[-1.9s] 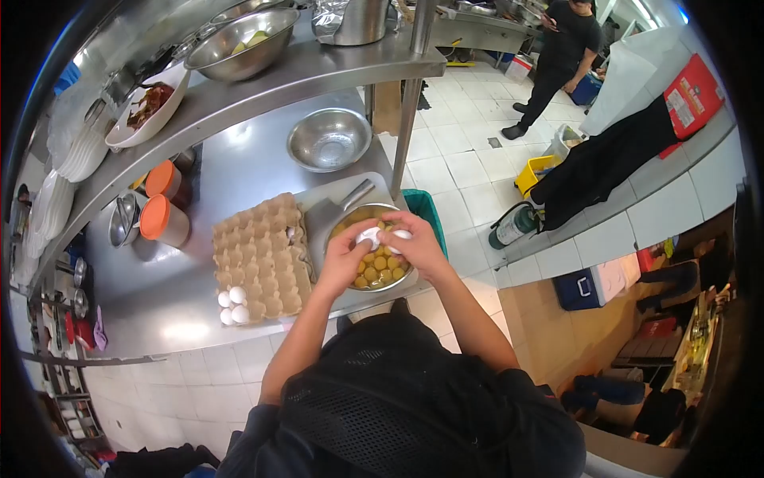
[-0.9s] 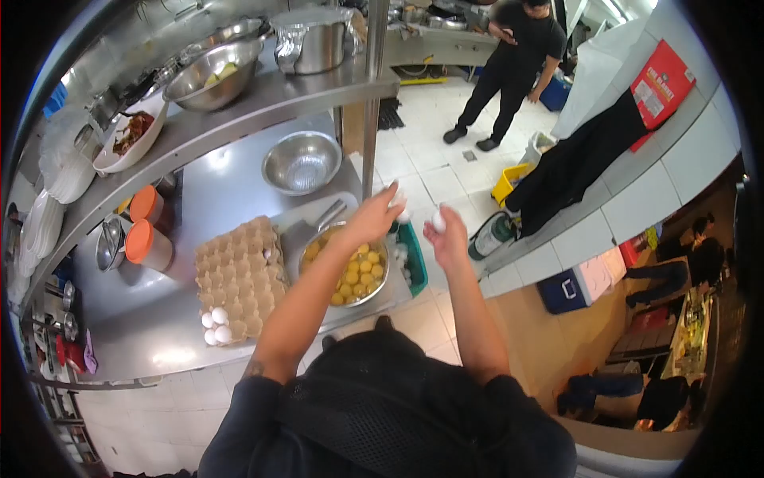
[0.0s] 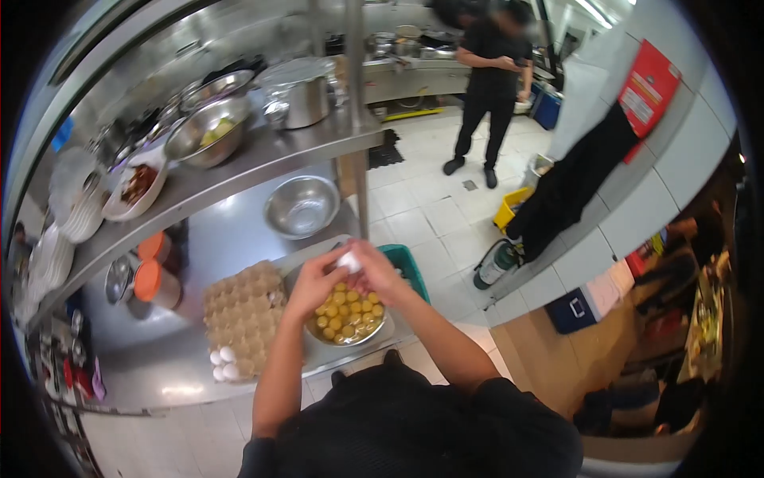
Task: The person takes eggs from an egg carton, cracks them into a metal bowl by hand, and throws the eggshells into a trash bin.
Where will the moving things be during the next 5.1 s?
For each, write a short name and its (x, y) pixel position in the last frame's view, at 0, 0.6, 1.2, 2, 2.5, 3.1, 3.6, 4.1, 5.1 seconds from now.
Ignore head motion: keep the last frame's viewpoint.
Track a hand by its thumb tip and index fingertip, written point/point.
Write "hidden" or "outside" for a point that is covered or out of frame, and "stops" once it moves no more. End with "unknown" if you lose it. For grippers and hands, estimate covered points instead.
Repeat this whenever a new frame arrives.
white egg: (349, 262) (333, 290) (405, 216) hidden hidden hidden hidden hidden hidden
white egg: (230, 372) (230, 372) (230, 372) (210, 392) (282, 315) (340, 300) (343, 299) (346, 295) (357, 283)
white egg: (227, 354) (227, 354) (227, 354) (224, 357) (315, 258) (367, 285) stops
left hand: (347, 269)/(350, 245) (325, 296)/(328, 280) (315, 265)/(294, 226) (208, 384)/(204, 381) (292, 322)/(283, 298) (347, 306)/(342, 283) (347, 301)/(344, 282) (341, 293)/(344, 277) (332, 293)/(350, 272)
right hand: (356, 242)/(346, 243) (341, 293)/(335, 282) (389, 231)/(395, 209) (230, 363)/(219, 354) (302, 278)/(317, 244) (361, 287)/(372, 269) (360, 293)/(368, 266) (354, 285)/(359, 275) (350, 288)/(350, 274)

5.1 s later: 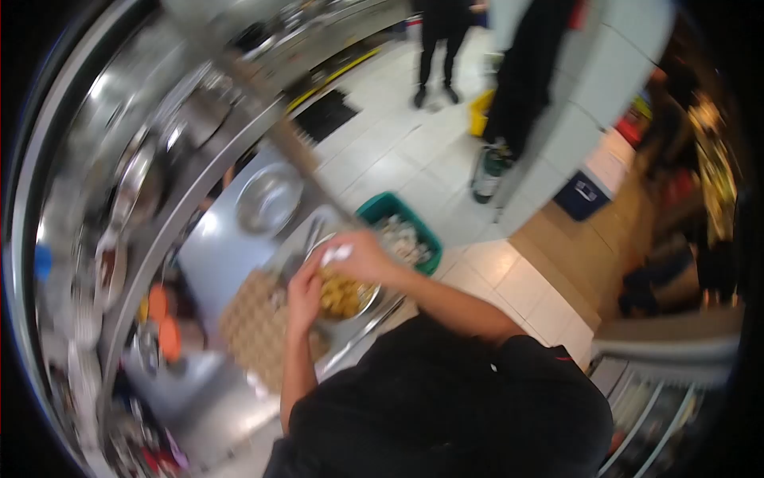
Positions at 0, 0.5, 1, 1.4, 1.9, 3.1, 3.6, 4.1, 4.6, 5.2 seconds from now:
white egg: (331, 256) (321, 206) hidden hidden hidden hidden hidden hidden hidden hidden
white egg: (344, 251) (350, 209) (412, 204) (311, 161) (298, 227) (278, 283) hidden hidden hidden hidden
white egg: (261, 390) (261, 390) (261, 390) (261, 390) (261, 390) (261, 390) (261, 390) (247, 401) (254, 406) (325, 284)
white egg: (252, 377) (252, 377) (252, 377) (252, 377) (252, 377) (252, 377) (252, 377) (252, 378) (248, 357) (333, 275)
left hand: (316, 274)/(323, 246) (339, 217)/(338, 184) (339, 227)/(338, 234) (284, 281)/(315, 271) (312, 237)/(293, 211) (306, 277)/(299, 244) (244, 332)/(228, 330) (244, 399)/(236, 402) (249, 409)/(243, 403) (337, 287)/(327, 265)
right hand: (331, 262)/(325, 248) (348, 209)/(345, 183) (409, 197)/(415, 194) (324, 145)/(318, 146) (317, 189)/(315, 204) (325, 274)/(303, 266) (380, 204)/(376, 181) (246, 376)/(236, 381) (245, 371)/(230, 370) (318, 288)/(311, 264)

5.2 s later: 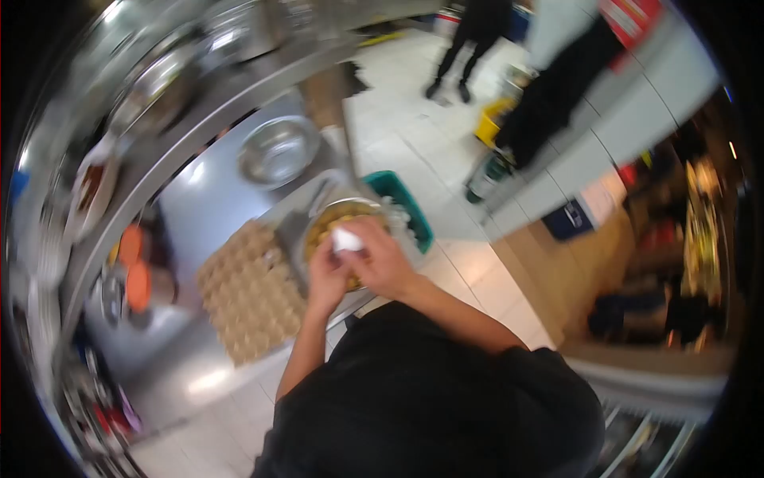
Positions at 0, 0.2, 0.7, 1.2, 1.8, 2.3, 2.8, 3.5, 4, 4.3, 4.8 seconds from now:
white egg: (340, 247) (348, 242) hidden hidden (361, 229) (410, 235) (433, 238) hidden hidden hidden hidden
white egg: (347, 239) (345, 217) hidden hidden (355, 208) (454, 234) hidden hidden hidden hidden hidden
left hand: (353, 253)/(346, 228) (356, 245)/(345, 221) (325, 236)/(327, 230) (333, 245)/(328, 238) (372, 222)/(345, 184) (429, 163)/(402, 155) (430, 223)/(416, 232) (446, 225)/(437, 234) (461, 263)/(451, 271) (492, 319)/(493, 323) (455, 391)/(461, 390)
right hand: (345, 249)/(342, 221) (357, 221)/(360, 200) (338, 228)/(340, 220) (344, 246)/(339, 236) (385, 215)/(381, 194) (479, 216)/(466, 202) (509, 145)/(506, 141) (506, 154)/(512, 165) (466, 133)/(463, 134) (436, 156)/(437, 156) (386, 343)/(373, 342)

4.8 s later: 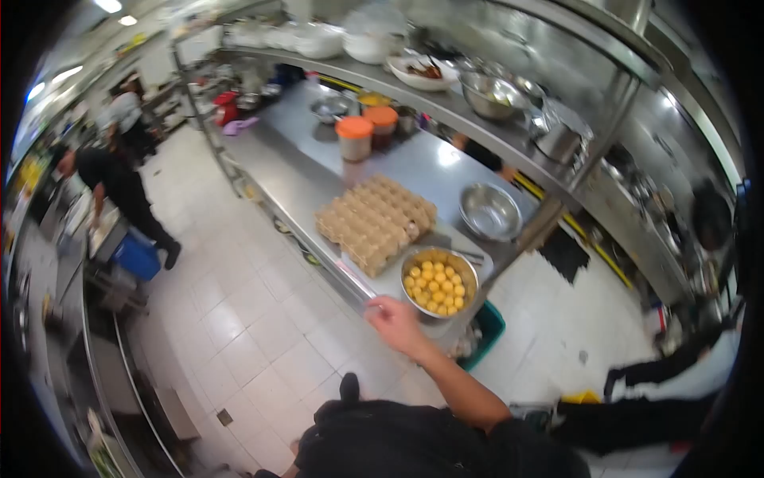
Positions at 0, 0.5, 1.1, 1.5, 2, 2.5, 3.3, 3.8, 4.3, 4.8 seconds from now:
white egg: hidden (370, 308) (464, 272) (446, 270) (439, 277) (440, 261) (465, 244) (507, 292) hidden hidden
brown cardboard egg tray: (375, 222) (375, 222) (375, 222) (375, 222) (375, 222) (375, 222) (375, 222) (381, 213) (379, 194) (311, 143)
left hand: (304, 422)/(304, 428) (362, 283)/(375, 272) (447, 266)/(459, 249) (439, 272)/(453, 268) (432, 277)/(447, 276) (437, 263)/(451, 260) (454, 245)/(479, 235) (408, 241)/(413, 215) (382, 222)/(389, 196) (299, 148)/(305, 132)
right hand: (372, 316)/(371, 306) (366, 319)/(366, 297) (470, 268)/(472, 267) (452, 264)/(460, 262) (437, 277)/(448, 265) (436, 264)/(444, 253) (467, 263)/(475, 243) (492, 290)/(517, 286) (482, 269)/(494, 265) (473, 281)/(482, 274)

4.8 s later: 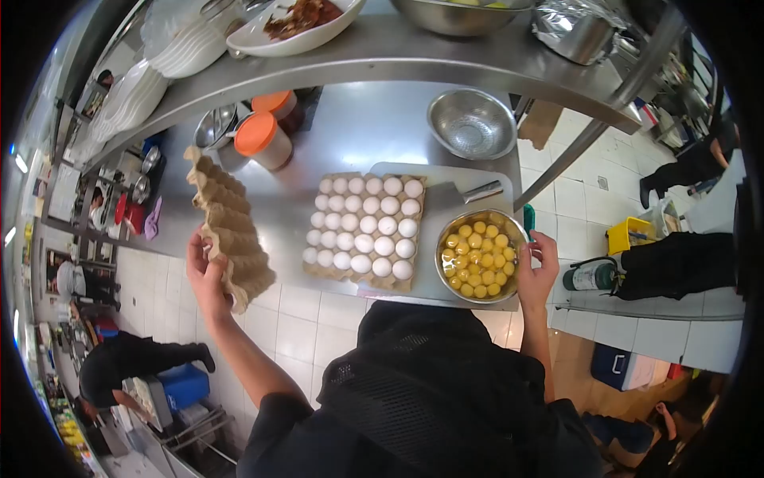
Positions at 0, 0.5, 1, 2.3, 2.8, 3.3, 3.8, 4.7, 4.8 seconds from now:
brown cardboard egg tray: (229, 229) (268, 231) stops
white egg: (382, 266) (382, 257) (382, 247) (395, 235) (488, 244) (486, 241) (493, 251) (546, 236) (571, 226)
white egg: (383, 246) (383, 246) hidden (381, 257) (468, 249) (459, 247) (466, 251) (483, 253) (485, 254)
white egg: (405, 249) (405, 249) (401, 243) (495, 224) (503, 232) (517, 241) (516, 249) (569, 246) (591, 243)
white egg: (402, 270) (396, 269) (389, 269) (502, 262) (508, 269) (513, 275) (507, 278) (567, 265) (570, 262)
left hand: (223, 253)/(212, 222) (346, 253)/(336, 230) (380, 275)/(382, 256) (394, 237)/(404, 219) (494, 259)/(498, 231) (486, 254)/(490, 225) (489, 252)/(499, 236) (544, 242)/(562, 216) (566, 231)/(580, 202)
right hand: (525, 243)/(531, 230) (405, 279)/(399, 267) (397, 251)/(399, 232) (496, 230)/(490, 217) (505, 252)/(522, 225) (522, 239)/(522, 225) (502, 251)/(524, 231) (554, 242)/(575, 231) (578, 234)/(595, 228)

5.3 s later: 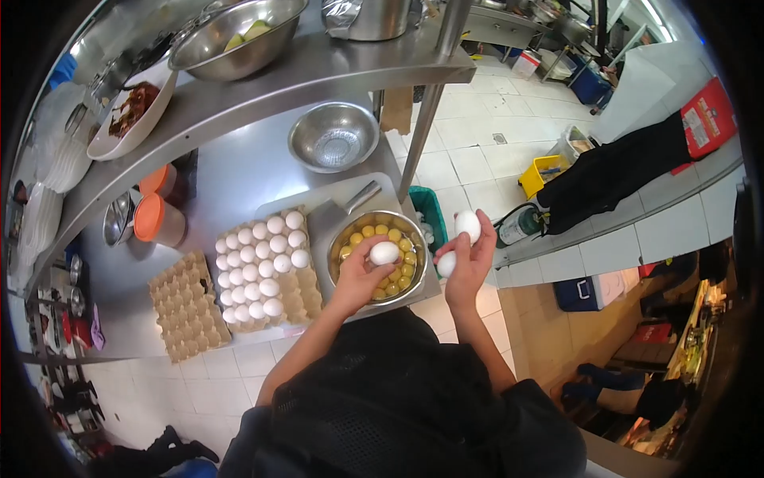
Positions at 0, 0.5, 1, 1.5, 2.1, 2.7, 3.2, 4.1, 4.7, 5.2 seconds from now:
white egg: (384, 253) (348, 251) (357, 251) (354, 247) (366, 250) (375, 246) (354, 250) (286, 275) (248, 288) (240, 295)
white egg: (467, 226) (389, 229) (378, 242) (377, 237) hidden hidden hidden hidden hidden hidden
white egg: (448, 263) (406, 266) (398, 273) (402, 253) (455, 259) (400, 223) (375, 237) (448, 194) hidden hidden
white egg: (300, 258) (300, 258) (300, 258) (300, 258) (300, 258) (300, 258) (300, 258) (300, 256) (265, 262) (256, 266)
left hand: (390, 260)/(386, 232) (368, 249)/(361, 224) (372, 244)/(373, 229) (370, 241)/(368, 210) (367, 245)/(372, 223) (385, 255)/(382, 225) (372, 245)/(372, 224) (301, 259)/(300, 231) (263, 274)/(243, 257) (255, 280)/(231, 262)
right hand: (458, 235)/(468, 217) (400, 222)/(391, 210) (378, 246)/(379, 226) (384, 247)/(371, 218) (463, 238)/(456, 235) (393, 231)/(399, 204) (375, 242)/(374, 219) (433, 204)/(448, 180) (292, 248)/(278, 232) (279, 231)/(276, 216)

